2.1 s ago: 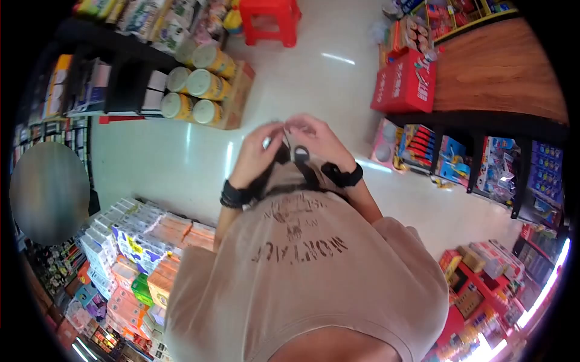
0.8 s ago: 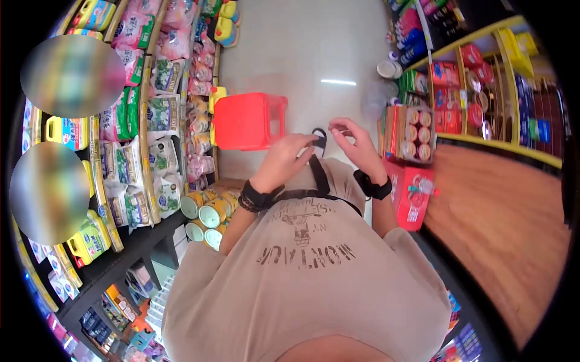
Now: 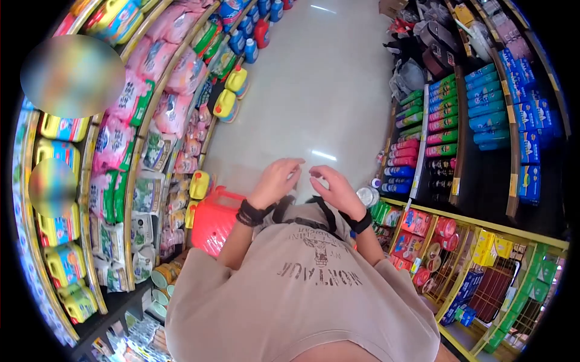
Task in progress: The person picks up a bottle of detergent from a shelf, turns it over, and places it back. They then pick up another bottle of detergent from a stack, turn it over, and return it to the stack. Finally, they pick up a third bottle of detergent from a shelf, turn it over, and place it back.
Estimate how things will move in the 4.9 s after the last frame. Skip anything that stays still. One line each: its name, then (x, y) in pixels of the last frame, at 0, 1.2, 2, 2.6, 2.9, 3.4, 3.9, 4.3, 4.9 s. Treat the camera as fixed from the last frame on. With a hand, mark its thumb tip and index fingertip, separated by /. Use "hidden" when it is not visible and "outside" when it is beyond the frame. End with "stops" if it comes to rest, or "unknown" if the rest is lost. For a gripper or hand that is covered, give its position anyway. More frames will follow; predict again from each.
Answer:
left hand: (298, 169)/(301, 160) outside outside outside outside outside outside outside outside
right hand: (313, 182)/(312, 172) outside outside outside outside outside outside outside (298, 2)/(295, 15)

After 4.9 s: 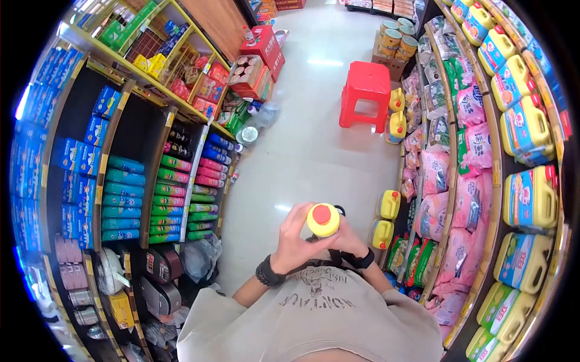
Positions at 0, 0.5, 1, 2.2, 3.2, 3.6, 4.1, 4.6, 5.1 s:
yellow detergent bottle with red cap and blue label: (323, 221) (318, 132) (294, 35) outside outside outside outside outside outside
left hand: (334, 233)/(319, 206) (324, 136)/(309, 114) (298, 30)/(287, 22) outside outside outside outside outside outside
right hand: (313, 241)/(315, 216) (314, 155)/(310, 139) (292, 55)/(292, 48) outside outside outside outside outside outside

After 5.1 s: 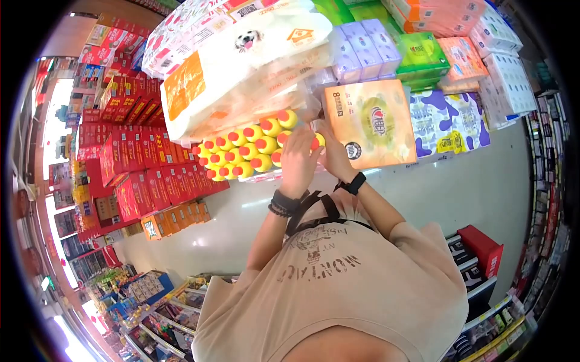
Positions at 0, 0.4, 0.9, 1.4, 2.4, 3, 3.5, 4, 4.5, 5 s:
yellow detergent bottle with red cap and blue label: (315, 142) (308, 116) (304, 115) (308, 115) (308, 115) (308, 115) (308, 115) (308, 115) hidden hidden
left hand: (317, 148)/(312, 134) (310, 117)/(307, 107) (316, 137)/(316, 119) (322, 162)/(327, 151) (280, 226)/(284, 221) (308, 315)/(313, 309) (290, 330)/(295, 326) (294, 346)/(299, 344) outside outside
right hand: (315, 152)/(316, 132) (306, 123)/(308, 110) (308, 123)/(312, 105) (318, 164)/(315, 152) (303, 253)/(308, 245) (309, 300)/(311, 294) (299, 315)/(303, 311) (302, 339)/(306, 335) outside outside

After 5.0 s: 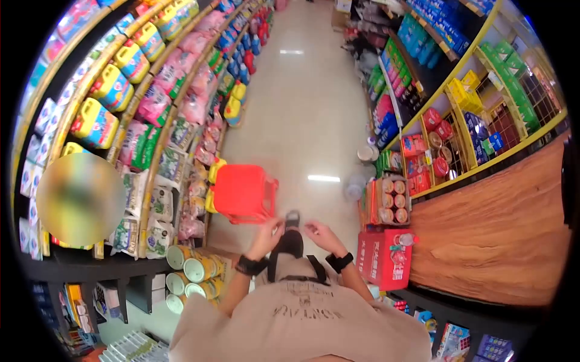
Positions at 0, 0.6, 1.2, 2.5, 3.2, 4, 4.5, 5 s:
left hand: (283, 226)/(283, 219) (283, 119)/(283, 114) (291, 61)/(292, 58) outside outside outside outside outside
right hand: (305, 229)/(305, 226) (289, 139)/(288, 137) (291, 67)/(289, 67) outside outside outside outside outside

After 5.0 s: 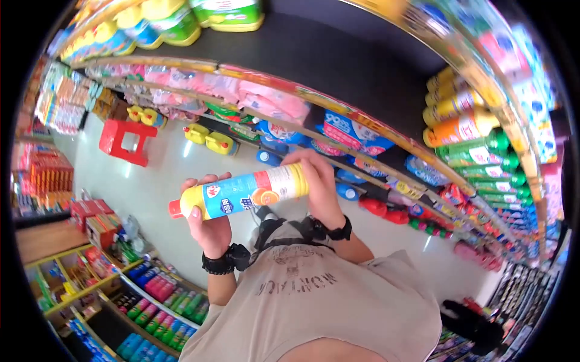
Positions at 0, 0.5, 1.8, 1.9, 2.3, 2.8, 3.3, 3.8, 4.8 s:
yellow detergent bottle with red cap and blue label: (243, 193) (140, 224) (70, 218) (69, 215) (53, 195) (49, 180) (45, 161) (43, 141) (46, 114)
left hand: (192, 209)/(194, 176) (124, 240)/(133, 225) (69, 243)/(73, 232) (68, 239)/(72, 228) (47, 210)/(52, 202) (43, 191)/(47, 187) (41, 171)/(44, 167) (38, 149)/(42, 145) (42, 117)/(44, 116)
right hand: (299, 160)/(288, 162) (158, 177)/(157, 189) (69, 195)/(76, 212) (68, 192)/(73, 208) (57, 172)/(59, 186) (55, 161)/(54, 172) (51, 142)/(50, 155) (48, 123)/(47, 134) (51, 109)/(52, 110)

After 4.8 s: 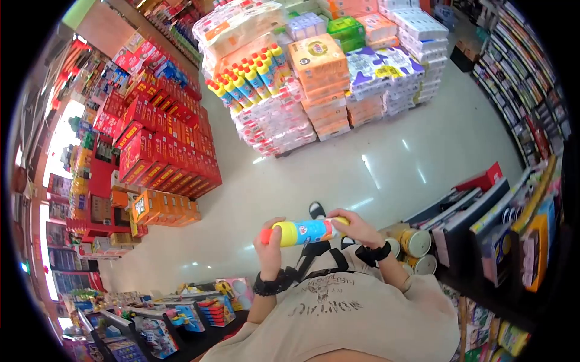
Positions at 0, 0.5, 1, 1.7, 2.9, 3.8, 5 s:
yellow detergent bottle with red cap and blue label: (305, 232) (276, 126) (269, 78) (278, 60) stops
left hand: (277, 227)/(283, 220) (277, 119)/(276, 115) (270, 82)/(267, 73) (277, 53)/(275, 47) (267, 66)/(265, 64) (242, 122)/(236, 121) (214, 99)/(215, 93)
right hand: (331, 223)/(327, 219) (284, 152)/(282, 136) (270, 95)/(272, 86) (275, 66)/(281, 62) (277, 75)/(284, 70) (246, 112)/(245, 112) (200, 93)/(206, 80)

